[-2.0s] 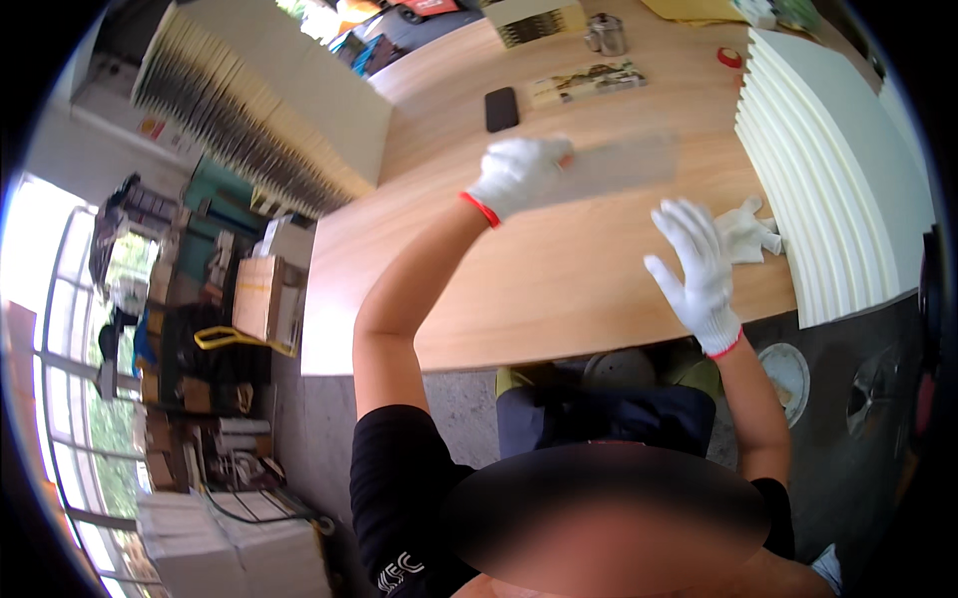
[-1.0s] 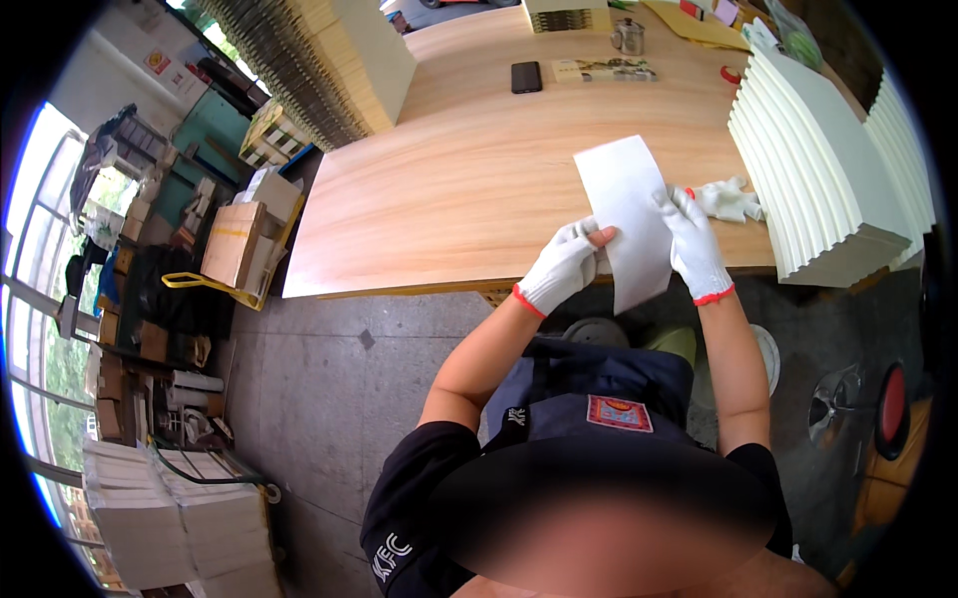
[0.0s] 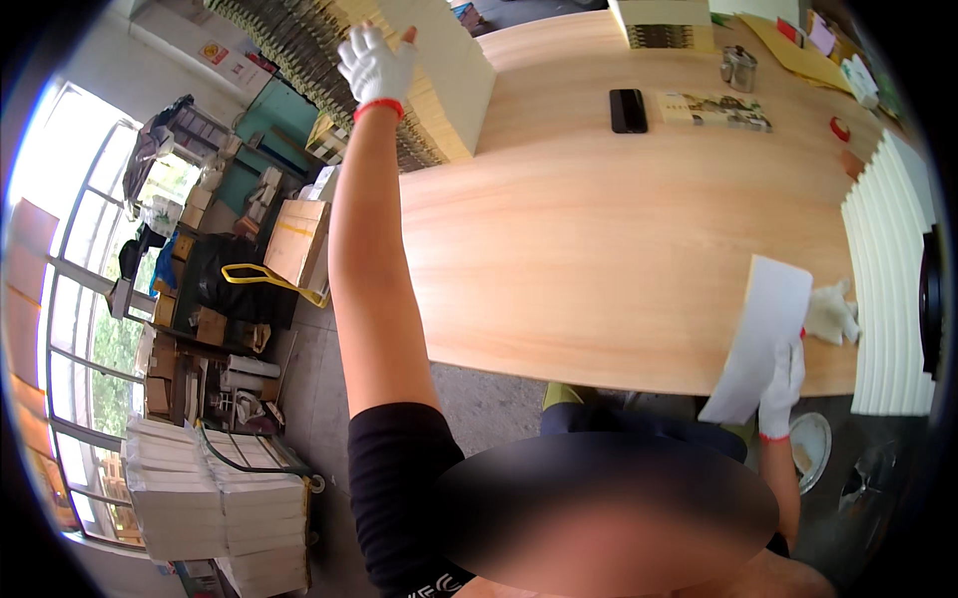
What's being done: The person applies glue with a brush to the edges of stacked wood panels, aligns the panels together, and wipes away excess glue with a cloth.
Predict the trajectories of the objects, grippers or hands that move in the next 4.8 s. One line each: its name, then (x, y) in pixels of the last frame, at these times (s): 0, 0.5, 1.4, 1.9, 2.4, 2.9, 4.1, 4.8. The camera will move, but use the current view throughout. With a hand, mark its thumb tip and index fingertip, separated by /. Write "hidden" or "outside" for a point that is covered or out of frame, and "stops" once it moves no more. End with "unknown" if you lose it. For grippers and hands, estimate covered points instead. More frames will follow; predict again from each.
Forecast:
white paper sheets: (763, 338) (765, 356) (765, 351) (767, 350) (762, 349) (759, 355) (752, 349) (717, 405)
left hand: (413, 35)/(363, 26) outside outside/(342, 1) (404, 7)/outside outside outside (594, 71)/(580, 42) (704, 391)/(714, 389)
right hand: (783, 346)/(782, 331) (788, 360)/(784, 343) (789, 356)/(786, 338) (788, 358)/(785, 339) (784, 352)/(777, 341) (778, 356)/(770, 357) (773, 348)/(767, 339) (759, 390)/(739, 376)

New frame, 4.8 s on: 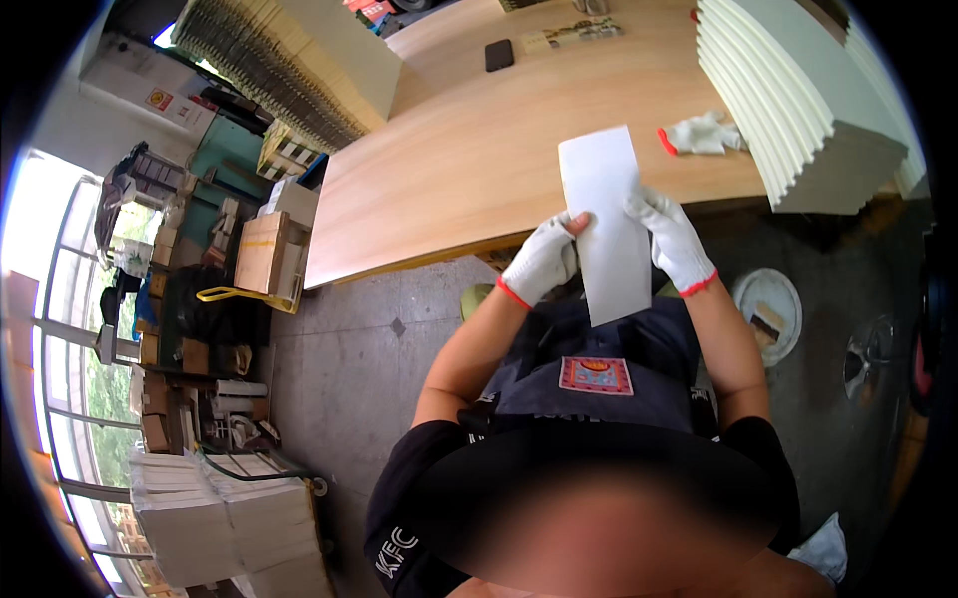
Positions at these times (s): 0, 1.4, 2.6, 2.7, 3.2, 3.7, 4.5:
white paper sheets: (606, 224) (607, 172) (609, 175) (606, 170) (608, 172) (616, 188) (586, 186)
left hand: (585, 211)/(601, 215) (590, 155)/(591, 151) (600, 155)/(593, 143) (592, 152)/(584, 142) (591, 151)/(586, 142) (604, 185)/(604, 179) (575, 171)/(574, 164)
right hand: (637, 196)/(617, 195) (647, 200)/(625, 201) (657, 219)/(630, 221) (656, 220)/(632, 222) (652, 218)/(630, 211) (630, 200)/(622, 201) (681, 145)/(683, 127)

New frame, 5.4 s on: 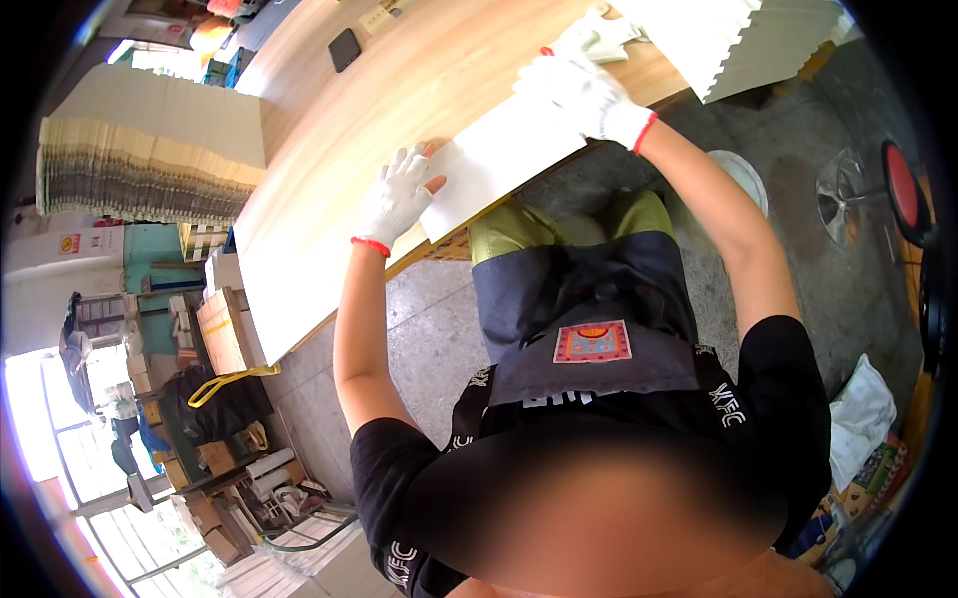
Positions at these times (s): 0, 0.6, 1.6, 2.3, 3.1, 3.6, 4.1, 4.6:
white paper sheets: (494, 161) (486, 158) (477, 152) stops
wide wooden glue brush: (733, 214) (733, 214) (749, 207) (787, 172) (716, 195) (754, 187) (762, 181) (733, 194)
round white bucket lid: (739, 185) (739, 185) (709, 197) (742, 264) (723, 314) stops
left hand: (438, 180)/(429, 158) (428, 185)/(417, 149) (673, 209)/(663, 211) (700, 255)/(701, 219) (688, 293)/(696, 260) (686, 287)/(695, 254) stops
right hand: (542, 109)/(524, 77) (507, 137)/(495, 103) (728, 241)/(732, 228) (781, 213)/(780, 201) (723, 220)/(721, 215) (765, 222)/(756, 214) (775, 220)/(767, 208) (736, 225)/(736, 215)

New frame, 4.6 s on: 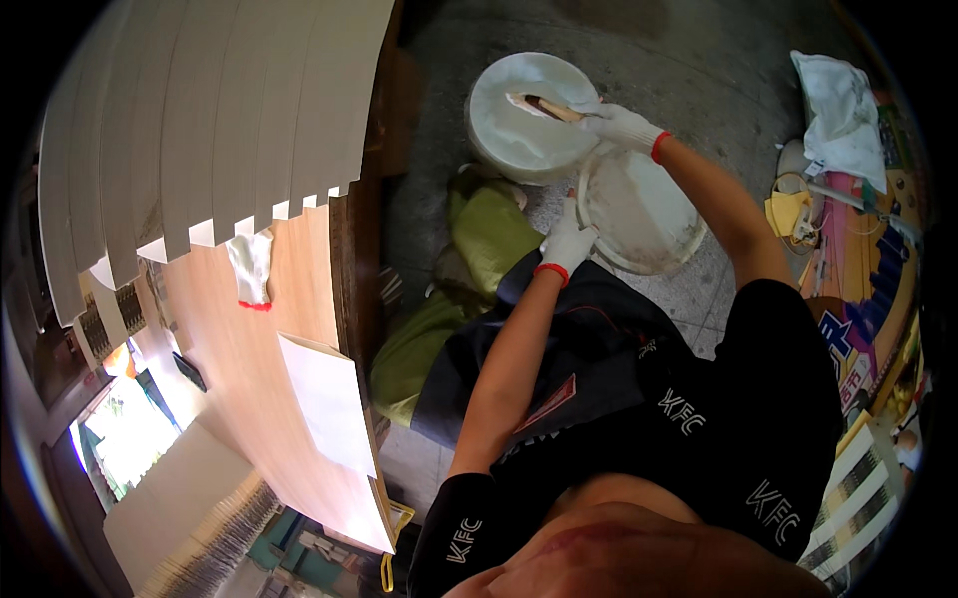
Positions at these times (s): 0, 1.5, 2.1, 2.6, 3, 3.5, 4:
wide wooden glue brush: (543, 106) (540, 76) (538, 72) (562, 91) (533, 90) (591, 92) outside
round white bucket lid: (642, 206) (639, 200) (640, 201) (638, 201) (626, 177) (530, 114) (558, 118)
left hand: (592, 228)/(568, 189) (593, 227)/(570, 191) (594, 230)/(577, 218) (591, 227)/(567, 191) (580, 213)/(548, 183) (503, 160)/(468, 147) (277, 385)/(214, 346)
right hand: (578, 124)/(569, 108) (599, 101)/(579, 85) (599, 96)/(579, 76) (613, 102)/(610, 127) (593, 125)/(559, 131) (643, 132)/(605, 136) (578, 25)/outside

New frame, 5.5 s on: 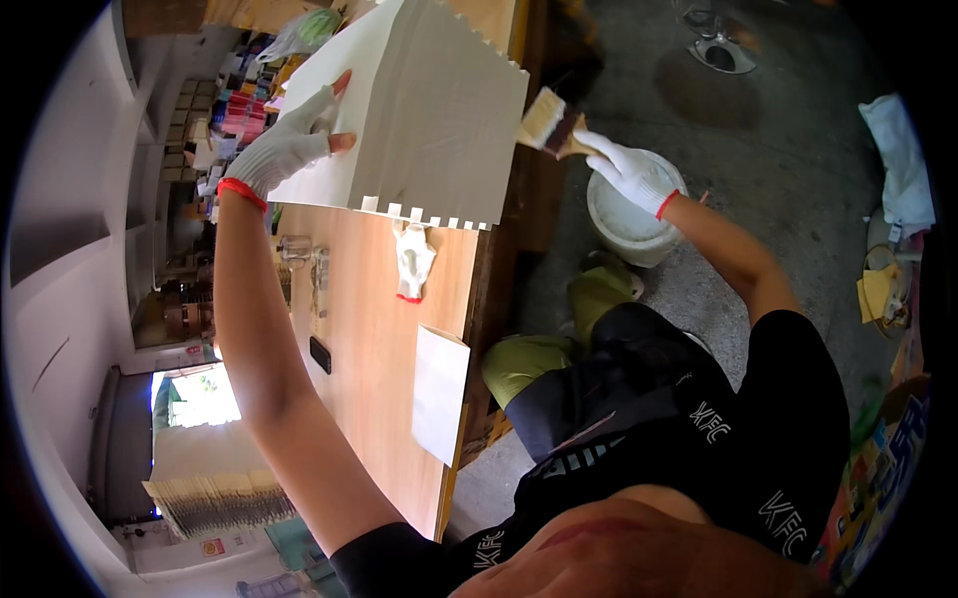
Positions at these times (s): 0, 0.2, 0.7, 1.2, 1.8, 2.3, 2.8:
wide wooden glue brush: (560, 130) (502, 91) (438, 162) (460, 43) (490, 43) (508, 176) (540, 106)
right hand: (583, 156)/(572, 127) (519, 152)/(528, 117) (503, 194)/(483, 160) (514, 82)/(498, 48) (556, 33)/(513, 36) (533, 198)/(534, 160) (556, 151)/(555, 121)

